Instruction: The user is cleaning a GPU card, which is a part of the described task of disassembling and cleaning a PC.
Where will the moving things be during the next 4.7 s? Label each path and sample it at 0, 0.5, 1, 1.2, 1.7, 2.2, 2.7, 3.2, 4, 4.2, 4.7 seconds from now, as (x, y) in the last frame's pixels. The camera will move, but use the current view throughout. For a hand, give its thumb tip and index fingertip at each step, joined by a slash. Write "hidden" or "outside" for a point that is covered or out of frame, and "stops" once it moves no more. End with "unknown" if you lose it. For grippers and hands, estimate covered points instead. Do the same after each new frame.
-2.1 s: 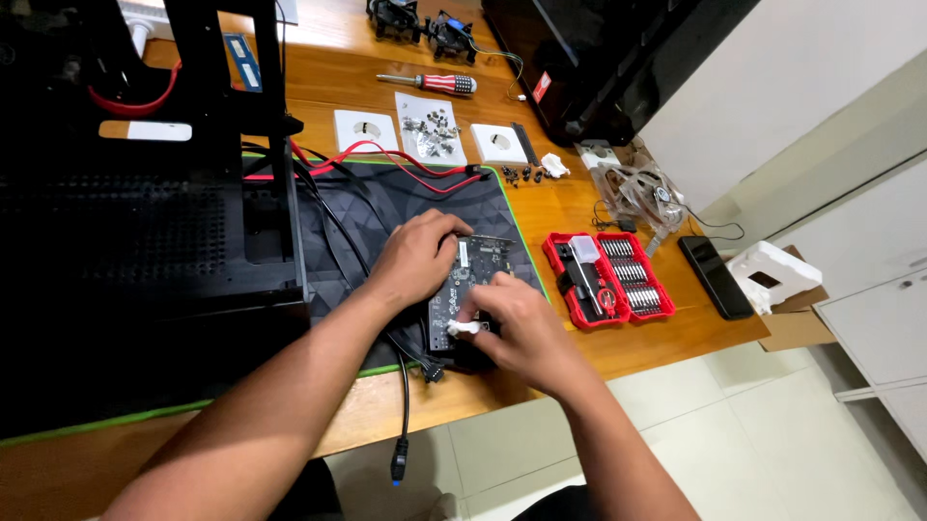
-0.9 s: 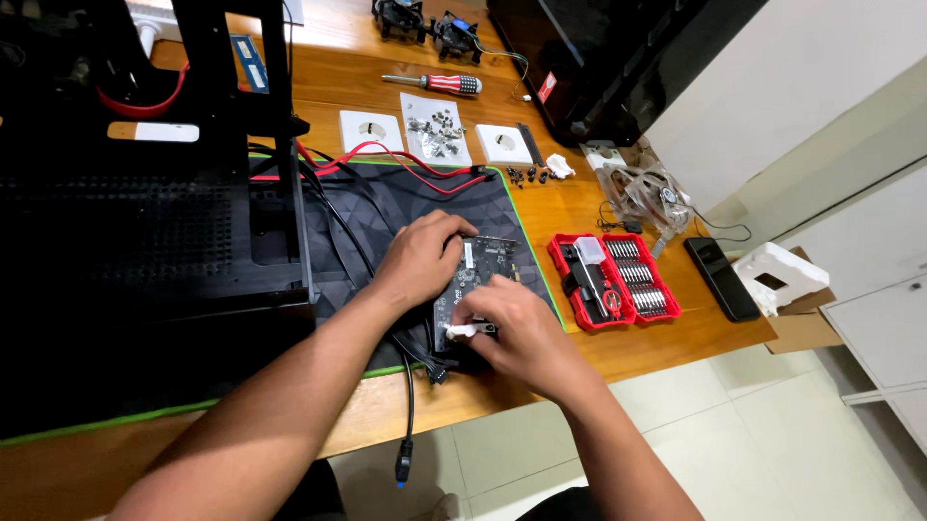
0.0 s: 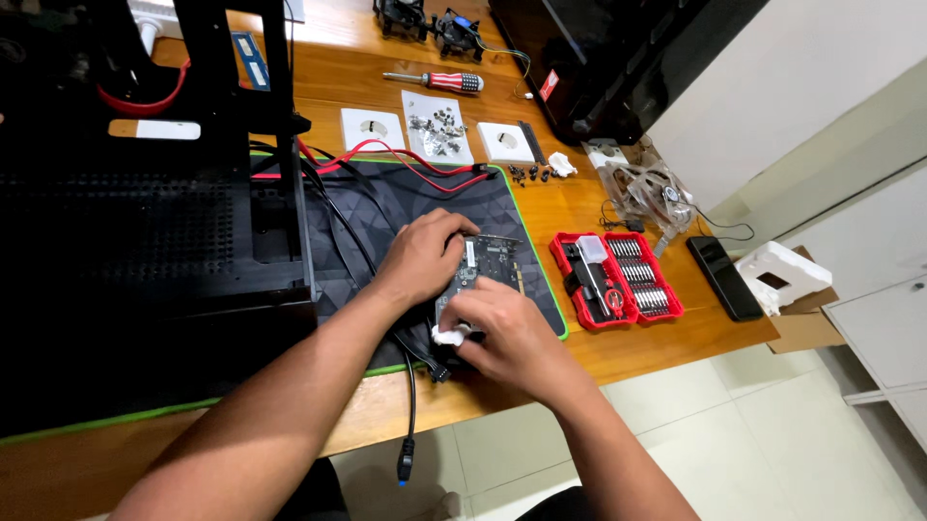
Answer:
white cleaning tissue: (448, 336) (449, 317) (467, 295) (467, 294) (464, 292) (458, 232) (455, 240) (484, 211) (474, 211) (471, 209) (470, 202)
left hand: (461, 237)/(475, 232) (441, 215)/(461, 210) (429, 217)/(456, 211) (436, 214)/(447, 205) (437, 213)/(444, 215) (435, 212)/(442, 212) (437, 212)/(445, 212) (441, 206)/(449, 202) (489, 230)/(470, 200) (461, 207)/(463, 199) (477, 214)/(470, 190)
right hand: (449, 340)/(452, 333) (448, 322)/(450, 311) (470, 305)/(470, 292) (470, 302)/(471, 291) (464, 303)/(465, 291) (471, 237)/(469, 232) (471, 246)/(469, 244) (487, 220)/(483, 214) (476, 212)/(480, 191) (485, 206)/(495, 195) (481, 207)/(479, 186)

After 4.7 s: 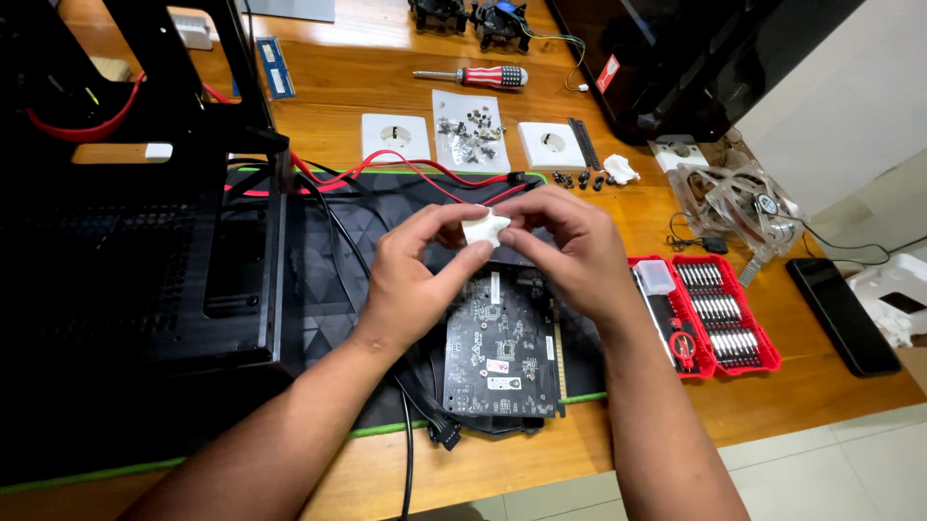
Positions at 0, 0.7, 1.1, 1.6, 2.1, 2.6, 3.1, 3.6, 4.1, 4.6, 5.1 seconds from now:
white cleaning tissue: (485, 229) (493, 225) (527, 219) (478, 268) (462, 267) (449, 267) (450, 278) (463, 283) (476, 270) (466, 265) (489, 265)
left hand: (493, 245)/(484, 214) (490, 239)/(481, 213) (460, 222)/(468, 217) (451, 242)/(459, 231) (446, 237)/(459, 231) (449, 238)/(459, 232) (447, 236)/(460, 230) (445, 237)/(459, 229) (449, 238)/(460, 231) (449, 239)/(461, 233) (455, 251)/(470, 244)
right hand: (500, 234)/(497, 208) (493, 236)/(501, 223) (525, 224)/(516, 213) (482, 270)/(477, 264) (473, 269)/(462, 269) (457, 265)/(445, 265) (458, 275)/(449, 279) (475, 279)/(463, 283) (484, 270)/(473, 269) (479, 263)/(469, 274) (499, 263)/(488, 266)

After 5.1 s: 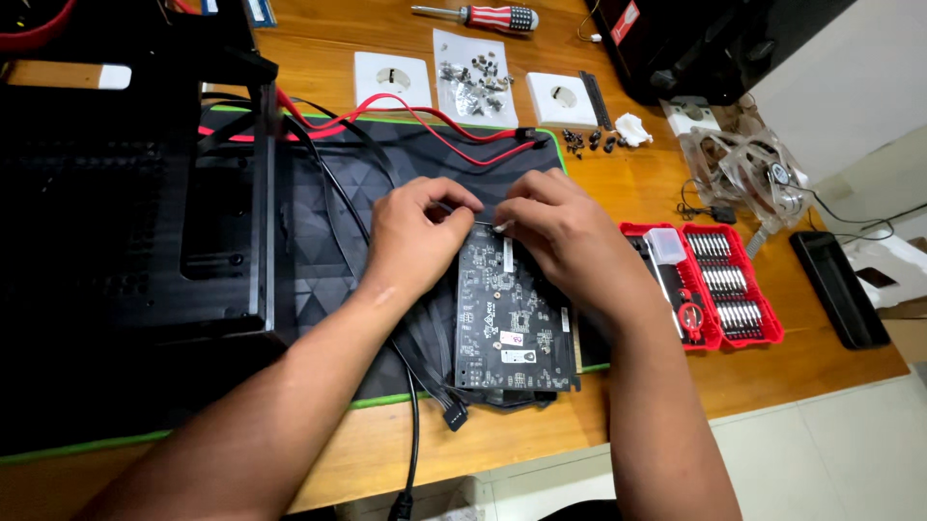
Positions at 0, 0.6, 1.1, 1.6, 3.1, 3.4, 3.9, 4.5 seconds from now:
white cleaning tissue: (501, 227) (498, 238) (503, 248) (548, 217) (541, 239) (541, 236) (549, 251) (541, 244)
left hand: (462, 212)/(478, 204) (462, 212)/(477, 205) (461, 213)/(476, 205) (464, 215)/(486, 212) (478, 224)/(502, 221) stops
right hand: (512, 226)/(500, 229) (509, 238)/(500, 239) (511, 247)/(502, 250) (538, 221)/(536, 218) (528, 246)/(527, 240) (530, 242)/(528, 235) (553, 256)/(545, 244) (540, 248)/(536, 241)

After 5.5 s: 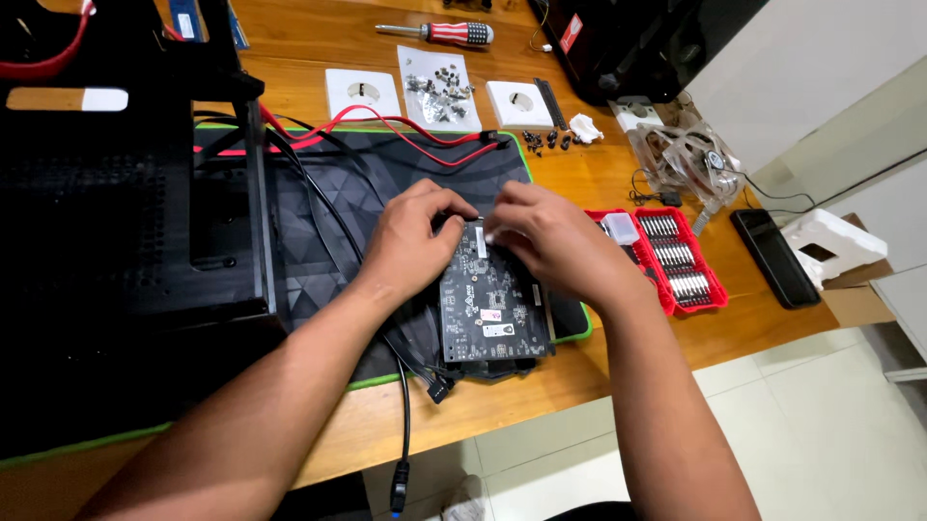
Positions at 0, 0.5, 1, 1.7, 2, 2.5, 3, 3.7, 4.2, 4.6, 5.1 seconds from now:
white cleaning tissue: (491, 237) (500, 247) (500, 250) (490, 252) (494, 256) (492, 262) (502, 264) (486, 275) (483, 280) (484, 289) (475, 291)
right hand: (500, 240)/(499, 243) (508, 250)/(503, 248) (509, 254)/(501, 250) (502, 257)/(502, 251) (504, 264)/(502, 255) (501, 265)/(500, 260) (511, 273)/(508, 266) (495, 280)/(494, 273) (491, 284)/(491, 277) (491, 294)/(494, 289) (485, 299)/(486, 294)

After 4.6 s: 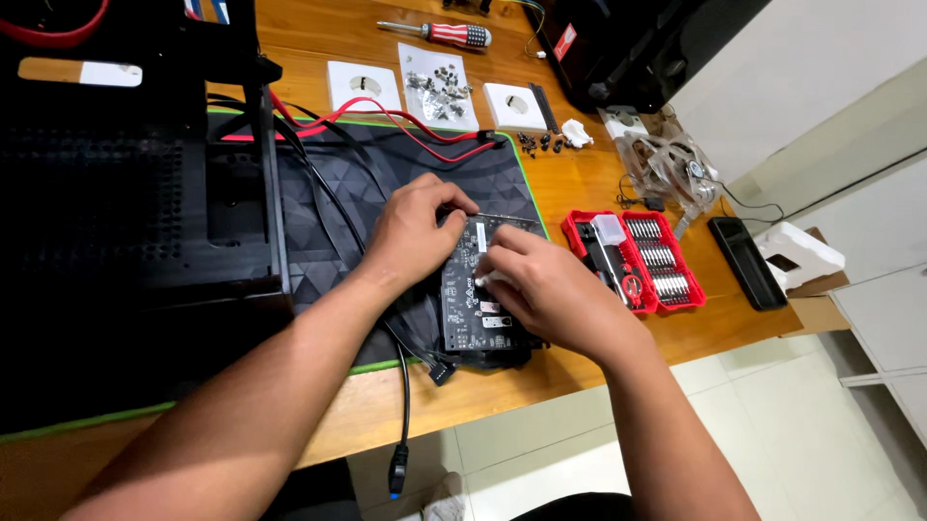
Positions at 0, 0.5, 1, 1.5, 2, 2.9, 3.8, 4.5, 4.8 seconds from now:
white cleaning tissue: (484, 279) (475, 281) (463, 297) (457, 298) (452, 304) (448, 330) (484, 321) (466, 321) (481, 325)
right hand: (490, 285)/(493, 280) (485, 289)/(487, 284) (470, 302)/(474, 299) (466, 304)/(467, 295) (460, 308)/(459, 305) (460, 335)/(462, 330) (489, 325)/(487, 319) (469, 319)/(474, 320) (486, 328)/(491, 327)

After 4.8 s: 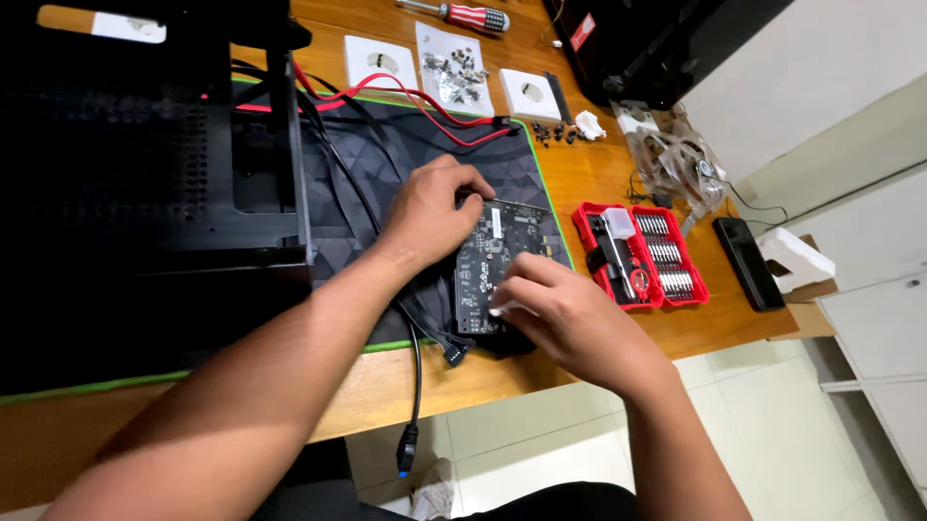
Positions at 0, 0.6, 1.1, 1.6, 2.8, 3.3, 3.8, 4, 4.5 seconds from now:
white cleaning tissue: (498, 310) (493, 310) (507, 305) (507, 307) (530, 323) (518, 319) (503, 323) stops
right hand: (504, 313)/(509, 312) (499, 314)/(499, 311) (515, 308)/(509, 303) (516, 309)/(513, 305) (539, 325)/(540, 327) (524, 321)/(537, 325) (511, 320)/(518, 326) (514, 316)/(521, 322) (513, 324)/(519, 325)

